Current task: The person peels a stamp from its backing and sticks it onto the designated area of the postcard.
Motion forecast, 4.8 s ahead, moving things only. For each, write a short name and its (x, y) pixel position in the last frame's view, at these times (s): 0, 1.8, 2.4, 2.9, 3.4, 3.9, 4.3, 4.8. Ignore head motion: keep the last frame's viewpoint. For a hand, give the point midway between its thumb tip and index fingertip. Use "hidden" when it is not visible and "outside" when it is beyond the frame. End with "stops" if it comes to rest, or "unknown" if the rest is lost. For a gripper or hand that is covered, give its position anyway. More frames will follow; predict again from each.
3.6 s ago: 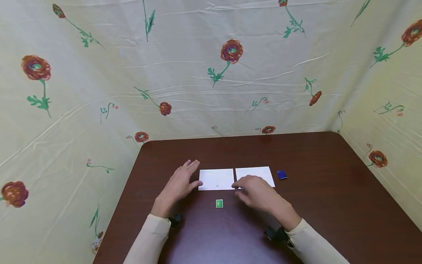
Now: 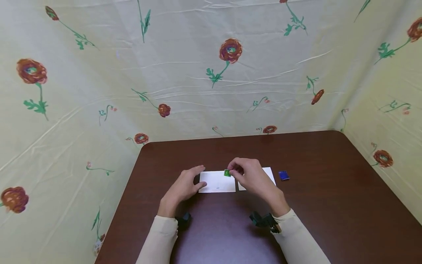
green stamp: (228, 173) (227, 171) (227, 169) (226, 171) (226, 171) (222, 164) (224, 162) (230, 167)
left hand: (200, 175) (219, 168) (220, 169) (219, 171) (220, 171) (216, 166) (218, 165) (222, 168)
right hand: (223, 172) (221, 172) (222, 171) (221, 172) (221, 170) (219, 164) (221, 163) (226, 166)

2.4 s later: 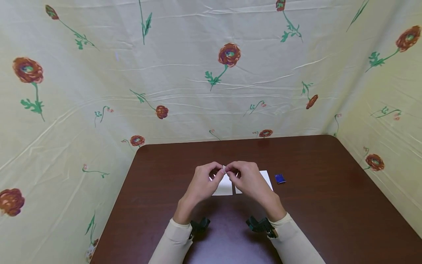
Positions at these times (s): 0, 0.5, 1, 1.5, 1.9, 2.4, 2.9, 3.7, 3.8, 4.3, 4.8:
green stamp: (225, 170) (225, 172) (225, 172) (221, 166) (223, 164) (228, 168) (234, 160) (231, 158) stops
white stamp backing paper: hidden hidden hidden hidden hidden hidden (237, 160) (240, 168) (238, 173) (235, 202) (233, 207)
left hand: (218, 171) (217, 172) (218, 173) (214, 167) (216, 166) (220, 170) (225, 164) (223, 161) stops
right hand: (220, 172) (219, 173) (219, 171) (217, 165) (219, 164) (224, 167) (232, 159) (235, 167) (233, 172) (231, 197) (228, 202)

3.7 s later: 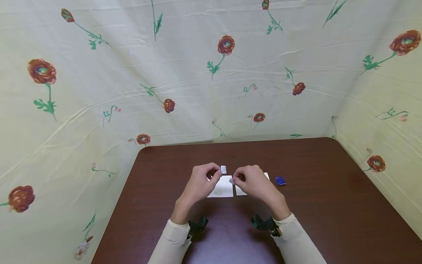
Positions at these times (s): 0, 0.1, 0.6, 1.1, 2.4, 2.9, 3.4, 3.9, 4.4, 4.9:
green stamp: (223, 169) (223, 169) (225, 169) (225, 167) (227, 166) (228, 170) (229, 172) stops
white stamp backing paper: (231, 181) (230, 186) (226, 216) (223, 221) (225, 224) stops
right hand: (227, 179) (226, 184) (222, 210) (219, 214) (225, 171) (224, 173) (225, 173) stops

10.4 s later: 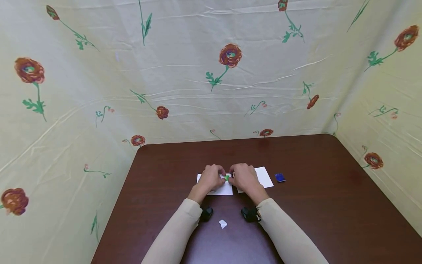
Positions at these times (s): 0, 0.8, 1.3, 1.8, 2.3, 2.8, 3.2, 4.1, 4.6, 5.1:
left hand: (218, 178) (218, 177) (218, 177) (218, 177) (215, 173) (214, 165) (220, 165) (233, 179) (232, 182) (232, 183)
right hand: (223, 176) (223, 176) (223, 177) (223, 177) (226, 172) (234, 167) (246, 165) (265, 166) (272, 170) (272, 173)

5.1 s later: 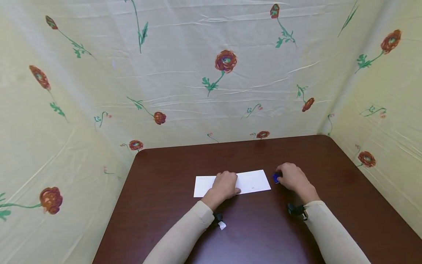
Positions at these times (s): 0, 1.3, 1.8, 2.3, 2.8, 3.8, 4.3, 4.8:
blue stamp: (276, 178) (273, 178) (269, 180) (263, 183) (256, 187) (249, 188) stops
left hand: (231, 186) (232, 186) (233, 183) (236, 180) (245, 183) (240, 183) stops
right hand: (270, 175) (270, 176) (266, 177) (260, 180) (252, 183) (246, 187) stops

